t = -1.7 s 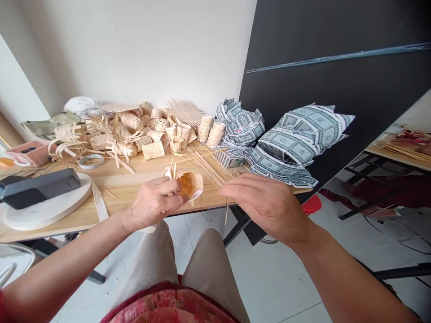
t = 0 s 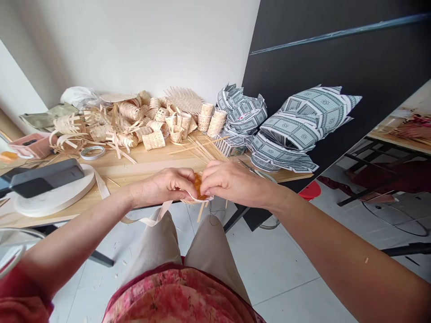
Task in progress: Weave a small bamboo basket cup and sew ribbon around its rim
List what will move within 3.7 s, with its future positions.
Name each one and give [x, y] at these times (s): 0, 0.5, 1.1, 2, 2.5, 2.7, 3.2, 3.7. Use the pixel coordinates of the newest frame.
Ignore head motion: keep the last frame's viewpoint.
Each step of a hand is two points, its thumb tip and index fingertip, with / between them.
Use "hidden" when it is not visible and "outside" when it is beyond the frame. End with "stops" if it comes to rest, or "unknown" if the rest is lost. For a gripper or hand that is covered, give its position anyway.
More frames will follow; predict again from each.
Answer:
small woven bamboo basket cup: [198, 186] [200, 182] [196, 175] [194, 167] [183, 161] [178, 161] [170, 159] [178, 165]
sewing needle with dark thread: hidden hidden hidden [206, 175] [216, 208] [226, 220] [217, 208] [207, 195]
left hand: [195, 199]/[200, 205] [201, 197]/[203, 203] [198, 190]/[200, 194] [191, 179]/[199, 177] [181, 172]/[189, 170] [178, 172]/[185, 170] [170, 171]/[177, 169] [181, 175]/[186, 173]
right hand: [204, 187]/[205, 200] [201, 187]/[205, 198] [196, 184]/[204, 191] [214, 186]/[209, 181] [227, 226]/[215, 215] [234, 232]/[233, 238] [248, 219]/[245, 234] [223, 193]/[215, 196]

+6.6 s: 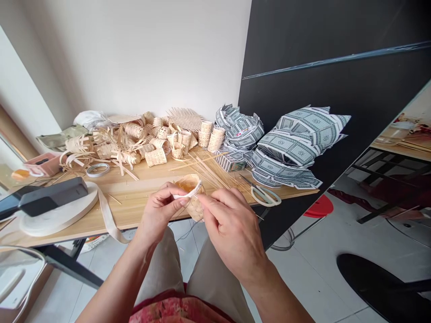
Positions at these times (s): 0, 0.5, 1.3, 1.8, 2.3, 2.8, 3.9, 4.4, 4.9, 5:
small woven bamboo basket cup: [191, 195] [191, 195] [191, 195] [188, 189] [188, 189] [192, 192] [196, 215] [185, 220] [186, 219] [186, 215]
sewing needle with dark thread: [195, 197] [193, 196] [194, 197] [201, 204] [200, 206] [206, 199] [266, 168] [331, 179] [400, 190] [415, 193]
cream ribbon strip: [121, 239] [122, 238] [122, 239] [124, 241] [125, 242] [124, 241] [146, 249] stops
left hand: [188, 199]/[188, 197] [188, 199]/[188, 198] [189, 200]/[190, 199] [191, 203]/[197, 202] [190, 203]/[195, 203] [192, 205]/[198, 209] [197, 216]/[198, 216] [185, 217]/[186, 214] [187, 217]/[188, 219] [187, 218]/[189, 220]
right hand: [209, 200]/[195, 201] [208, 201]/[194, 201] [209, 202]/[194, 202] [210, 204]/[204, 211] [207, 206]/[203, 211] [212, 201]/[205, 201] [271, 158]/[273, 168] [380, 200]/[388, 188] [409, 199]/[404, 203] [397, 184]/[393, 194]

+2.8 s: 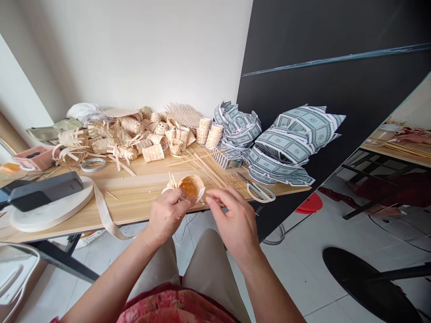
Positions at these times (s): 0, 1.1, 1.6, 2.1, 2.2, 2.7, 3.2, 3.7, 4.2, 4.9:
small woven bamboo basket cup: [191, 188] [194, 210] [183, 214] [184, 214] [184, 210] [193, 203] [189, 203] [187, 203] [196, 212] [200, 209]
sewing needle with dark thread: [204, 194] [264, 164] [325, 175] [387, 186] [400, 189] hidden hidden hidden hidden hidden
cream ribbon strip: [121, 236] [144, 243] [138, 242] [140, 244] [141, 244] [111, 224] [115, 225] [113, 225] [142, 241] [149, 240]
left hand: [190, 200]/[196, 204] [195, 210]/[197, 211] [184, 212]/[184, 209] [185, 211]/[186, 214] [186, 213]/[187, 215] [186, 219]/[187, 218] [183, 218]/[183, 224] [183, 219]/[184, 222] [196, 226]/[194, 233] [199, 222]/[199, 231]
right hand: [210, 196]/[203, 197] [270, 154]/[271, 164] [368, 196]/[377, 184] [394, 195]/[390, 199] [384, 181]/[381, 190] [214, 205]/[207, 217] [203, 208]/[205, 222] [199, 211]/[201, 221] [200, 215]/[201, 227] [201, 215]/[202, 226]

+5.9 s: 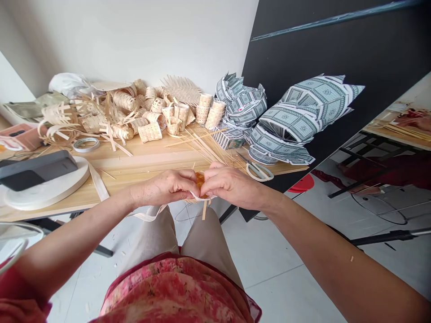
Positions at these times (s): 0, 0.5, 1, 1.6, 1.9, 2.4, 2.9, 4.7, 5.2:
small woven bamboo basket cup: [200, 184] [199, 186] [197, 178] [192, 171] [191, 161] [176, 153] [168, 155] [163, 154] [136, 146]
cream ribbon strip: [148, 217] [148, 215] [149, 212] [150, 212] [155, 209] [156, 206] [149, 212] [109, 209] [133, 217]
left hand: [199, 198]/[200, 205] [196, 198]/[198, 204] [195, 192]/[199, 197] [192, 181]/[200, 179] [187, 171]/[199, 169] [177, 159]/[181, 156] [167, 160]/[169, 157] [165, 161]/[169, 159] [141, 155]/[146, 152]
right hand: [203, 190]/[203, 202] [204, 187]/[203, 197] [199, 182]/[206, 192] [203, 170]/[201, 180] [207, 166]/[199, 160] [244, 181]/[238, 180] [264, 223]/[252, 223] [223, 183]/[217, 191] unknown

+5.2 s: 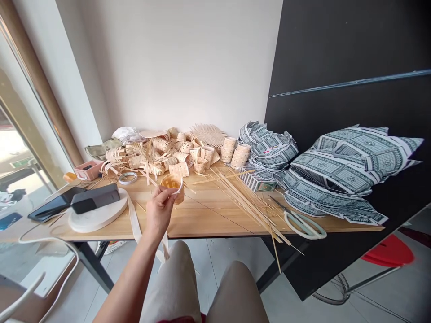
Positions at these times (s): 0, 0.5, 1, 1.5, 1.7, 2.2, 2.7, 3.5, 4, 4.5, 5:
small woven bamboo basket cup: [172, 186] [195, 200] [220, 212] [219, 210] [219, 209] [214, 204] [217, 207] [220, 217] [227, 241] [224, 249] [223, 252]
sewing needle with dark thread: hidden [296, 255] [223, 218] [223, 218] [224, 217] [229, 228] [228, 235] [267, 222] [300, 211] [426, 240] outside
cream ribbon strip: [162, 257] [140, 240] [154, 247] [154, 246] [155, 246] [156, 248] [155, 250] [152, 249] [177, 261] [175, 266] [173, 264]
left hand: [175, 194]/[180, 191] [189, 200]/[187, 200] [214, 215]/[210, 212] [215, 218]/[214, 215] [216, 218]/[214, 215] [217, 222]/[223, 221] [217, 222]/[224, 222] [230, 242]/[225, 245] [231, 239]/[229, 240] [226, 241]/[223, 238] [223, 243]/[223, 242]

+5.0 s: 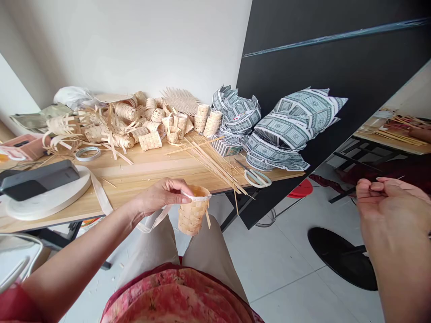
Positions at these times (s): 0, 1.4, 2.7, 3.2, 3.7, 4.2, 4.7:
small woven bamboo basket cup: [193, 209] [215, 219] [211, 220] [209, 214] [208, 212] [195, 183] [182, 171]
cream ribbon strip: [145, 229] [156, 232] [160, 233] [157, 221] [157, 235] [153, 216] [152, 208]
left hand: [193, 201]/[193, 200] [200, 208]/[194, 208] [208, 202]/[204, 202] [200, 197]/[203, 203] [198, 199]/[205, 207] [194, 177]/[190, 181] [183, 169]/[179, 175]
right hand: [378, 184]/[387, 179] [223, 211]/[228, 220] [221, 214]/[227, 222] [218, 208]/[223, 217] [216, 206]/[222, 214] [201, 180]/[207, 188] [186, 173]/[188, 180]

